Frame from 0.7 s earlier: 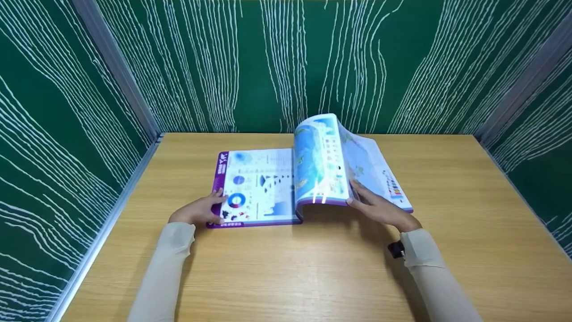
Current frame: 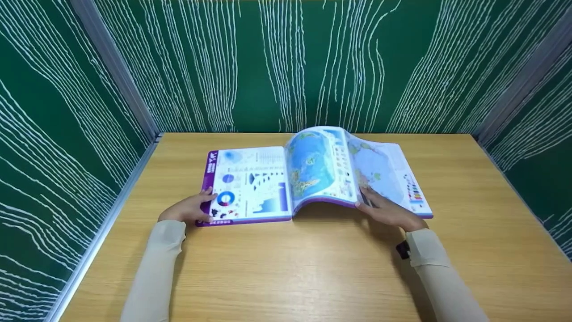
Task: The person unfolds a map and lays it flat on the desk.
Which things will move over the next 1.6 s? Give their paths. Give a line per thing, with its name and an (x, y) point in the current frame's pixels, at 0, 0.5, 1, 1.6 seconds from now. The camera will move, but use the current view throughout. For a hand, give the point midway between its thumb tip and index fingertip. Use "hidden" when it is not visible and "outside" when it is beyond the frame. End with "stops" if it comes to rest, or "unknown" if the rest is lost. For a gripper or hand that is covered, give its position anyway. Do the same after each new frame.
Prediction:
left hand: (228, 203) (224, 202) (219, 200) (218, 195)
right hand: (369, 192) (374, 199) (378, 203) (377, 203)

